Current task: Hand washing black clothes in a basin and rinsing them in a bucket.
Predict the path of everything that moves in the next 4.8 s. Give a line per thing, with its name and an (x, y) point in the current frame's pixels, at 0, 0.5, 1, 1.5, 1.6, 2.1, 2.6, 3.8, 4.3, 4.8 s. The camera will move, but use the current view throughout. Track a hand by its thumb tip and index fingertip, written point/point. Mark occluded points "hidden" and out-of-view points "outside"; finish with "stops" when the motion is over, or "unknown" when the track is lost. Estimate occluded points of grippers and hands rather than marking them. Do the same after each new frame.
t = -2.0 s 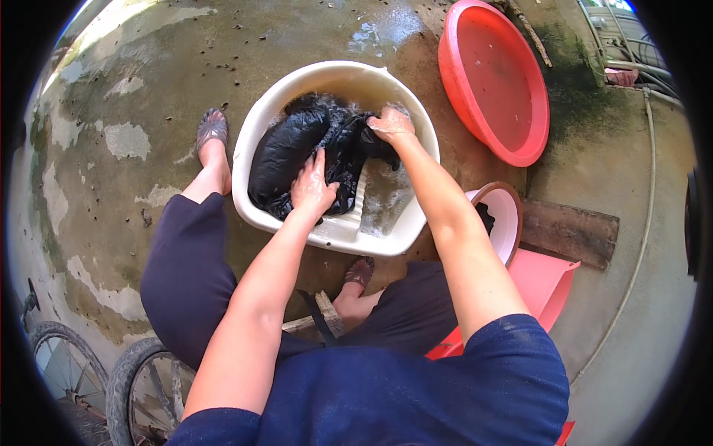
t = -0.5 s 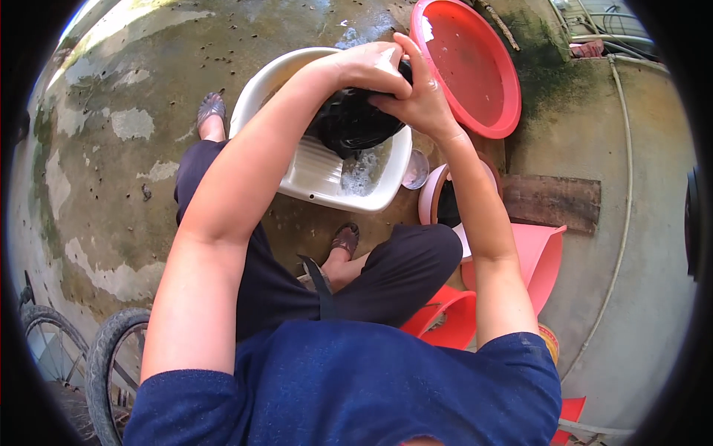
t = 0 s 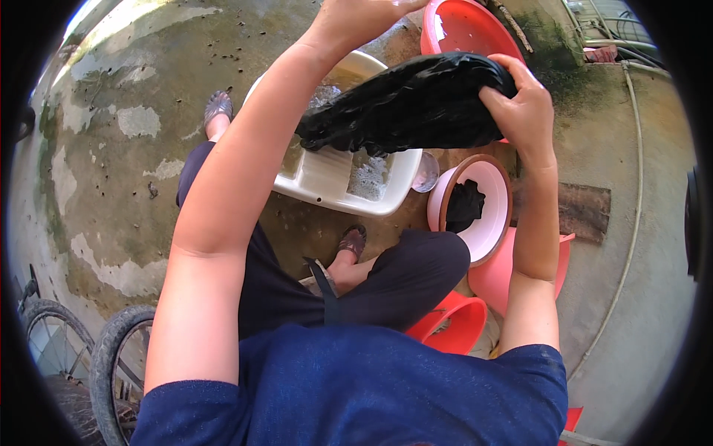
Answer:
black garment: (412, 103) (364, 119) (371, 118) (451, 65) (443, 56) (353, 117) (330, 139) (319, 146) (318, 134) (357, 104)
left hand: outside (364, 40)/(341, 20) (360, 18)/(339, 6) (383, 111)/(383, 49) (392, 102)/(395, 38) (342, 131)/(317, 106) (327, 151)/(305, 123) (322, 157)/(303, 126) (335, 149)/(318, 122) (342, 123)/(326, 98)
right hand: (487, 85)/(491, 58) (378, 140)/(383, 127) (400, 115)/(403, 97) (542, 37)/(540, 5) (535, 22)/outside (392, 74)/(397, 74) (357, 136)/(360, 117) (337, 103)/(341, 108) (336, 115)/(346, 112) (381, 91)/(385, 71)

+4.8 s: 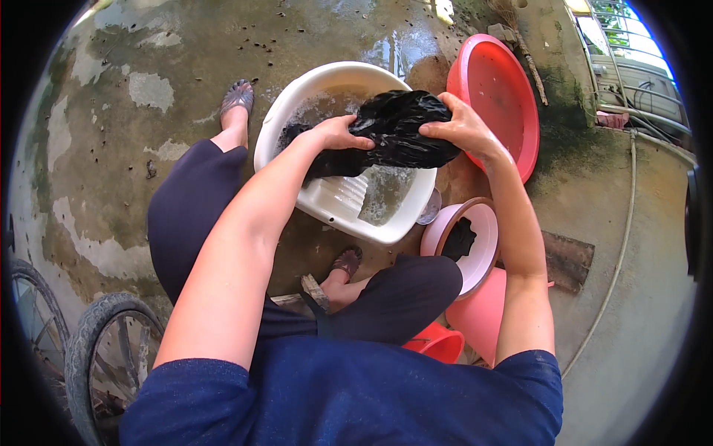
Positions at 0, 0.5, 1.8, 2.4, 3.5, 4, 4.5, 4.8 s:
black garment: (390, 132) (411, 106) (491, 115) (414, 155) (480, 144) (406, 142) (367, 136) (403, 147)
left hand: (368, 146)/(355, 115) (381, 101)/(372, 77) (408, 61)/(393, 42) (396, 71)/(380, 55) (398, 81)/(385, 62) (395, 83)/(383, 65) (361, 110)/(353, 89) (390, 121)/(376, 106)
right hand: (423, 129)/(428, 108) (459, 94)/(451, 71) (591, 106)/(590, 88) (433, 157)/(445, 127) (558, 142)/(567, 109) (457, 142)/(458, 116) (372, 176)/(373, 164) (423, 158)/(422, 142)

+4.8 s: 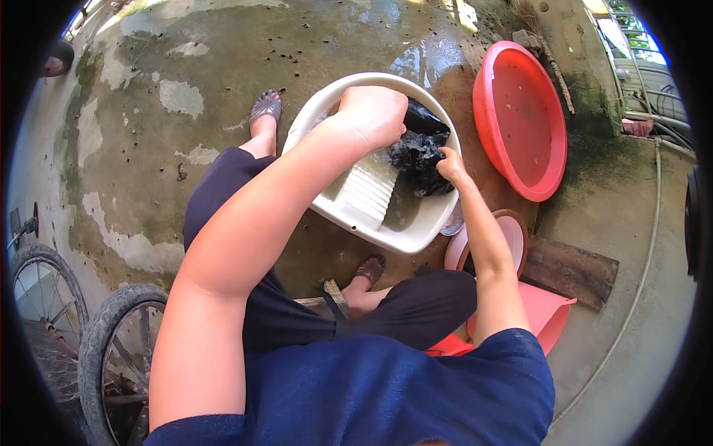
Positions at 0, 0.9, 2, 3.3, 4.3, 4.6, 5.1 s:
black garment: (421, 154) (457, 157) (419, 123) (431, 121) (425, 134) (409, 142) (391, 175)
left hand: (398, 130)/(385, 115) (454, 114)/(456, 117) (403, 68)/(412, 72) (418, 82)/(421, 86) (433, 83)/(435, 95) (428, 89)/(448, 123) (406, 194)/(389, 160)
right hand: (441, 164)/(440, 148) (508, 209)/(496, 191) (410, 175)/(475, 132) (446, 149)/(471, 140) (459, 149)/(411, 157) (464, 137)/(435, 107) (393, 149)/(402, 153)

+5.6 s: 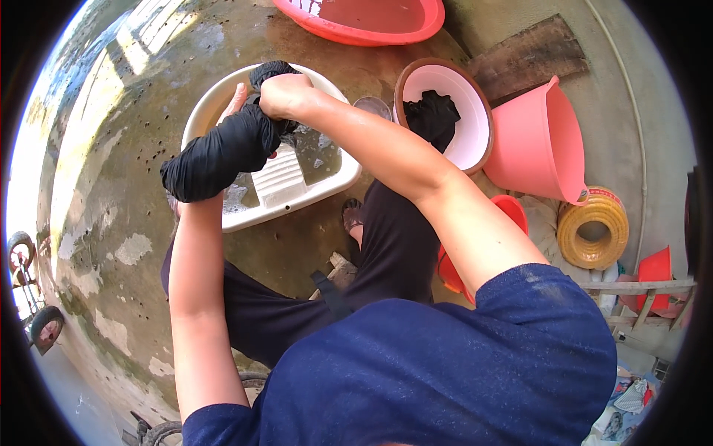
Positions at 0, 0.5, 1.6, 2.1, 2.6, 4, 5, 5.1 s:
black garment: (232, 143) (203, 138) (217, 166) (211, 164) (209, 189) (234, 91) (275, 126) (277, 120)
left hand: (262, 124)/(252, 93) (225, 89)/(233, 89) (223, 73)/(253, 81) (220, 92)/(236, 79) (206, 114)/(230, 102) (187, 74)/(194, 61) (347, 188)/(344, 180) (346, 186)/(344, 177)
right hand: (269, 107)/(277, 103) (242, 73)/(259, 91) (230, 103)/(234, 76) (205, 108)/(224, 55) (221, 226)/(201, 187) (270, 28)/(267, 33) (264, 117)/(268, 115) (267, 109)/(271, 108)

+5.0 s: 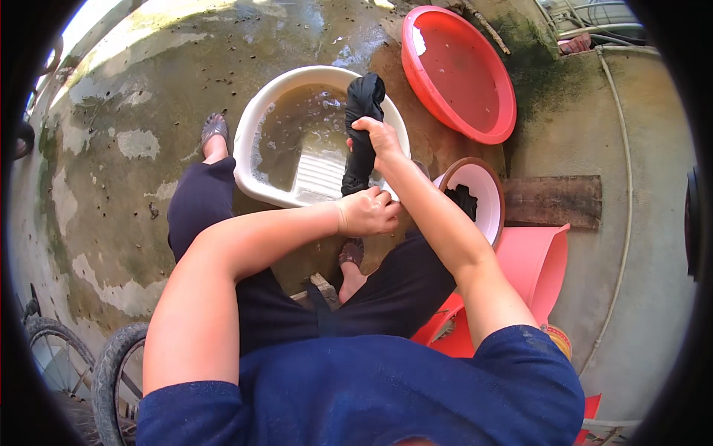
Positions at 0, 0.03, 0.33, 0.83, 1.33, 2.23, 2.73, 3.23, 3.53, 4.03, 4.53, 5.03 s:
black garment: (361, 136) (368, 133) (385, 120) (376, 133) (388, 102) (346, 133) (468, 84) (522, 189) (527, 211) (457, 217) stops
white washboard basin: (321, 142) (321, 142) (321, 142) (321, 142) (321, 142) (321, 142) (321, 142) (321, 142) (321, 142) (321, 142) (321, 142) (336, 122)
left hand: (384, 225)/(386, 217) (386, 223)/(389, 215) (397, 148)/(372, 96) (367, 90)/(394, 104) (276, 35)/(283, 32) (377, 218)/(381, 214) (380, 82)/(378, 63) (355, 122)/(355, 111) (352, 122)/(353, 112) (339, 113)/(336, 103) (320, 185)/(320, 171) (319, 172)/(318, 157)
right hand: (358, 122)/(359, 122) (365, 118)/(366, 119) (380, 105)/(379, 107) (446, 68)/(402, 63) (493, 80)/(477, 78) (355, 80)/(359, 77) (572, 77)/(567, 76) (586, 151)/(593, 155) (587, 186)/(593, 195) (492, 214)/(496, 207) (328, 222)/(335, 235) (358, 166)/(349, 169)

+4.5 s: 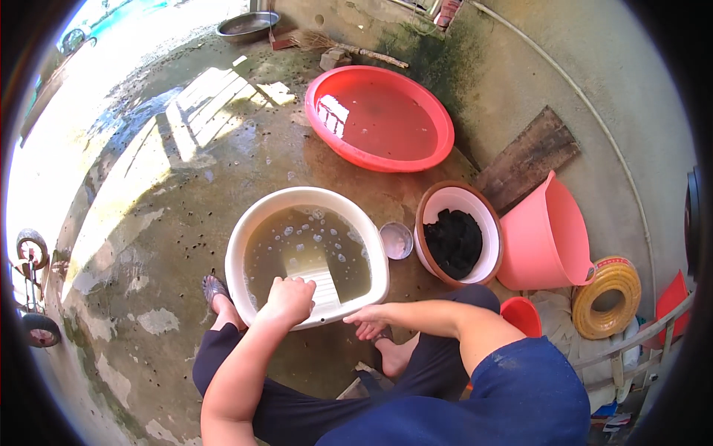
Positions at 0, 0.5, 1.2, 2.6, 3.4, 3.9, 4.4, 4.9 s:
white washboard basin: (306, 256) (304, 235) (300, 183) (311, 232) (304, 243) (294, 230) (288, 215) (301, 223)
red bucket with handle: (519, 318) (519, 318) (519, 318) (519, 318) (519, 318) (519, 318) (519, 318) (520, 340)
left hand: (310, 304)/(305, 293) (302, 297)/(295, 286) (328, 318)/(328, 304) (309, 299)/(309, 283) (299, 285)/(300, 268) (318, 301)/(313, 279) (273, 258)/(268, 256) (367, 266)/(361, 250)
right hand: (343, 320)/(358, 325) (337, 266)/(333, 272) (273, 118)/(278, 122) (364, 241)/(359, 240) (430, 278)/(424, 281) (414, 362)/(412, 364) (470, 388)/(462, 387) (540, 376)/(537, 375)

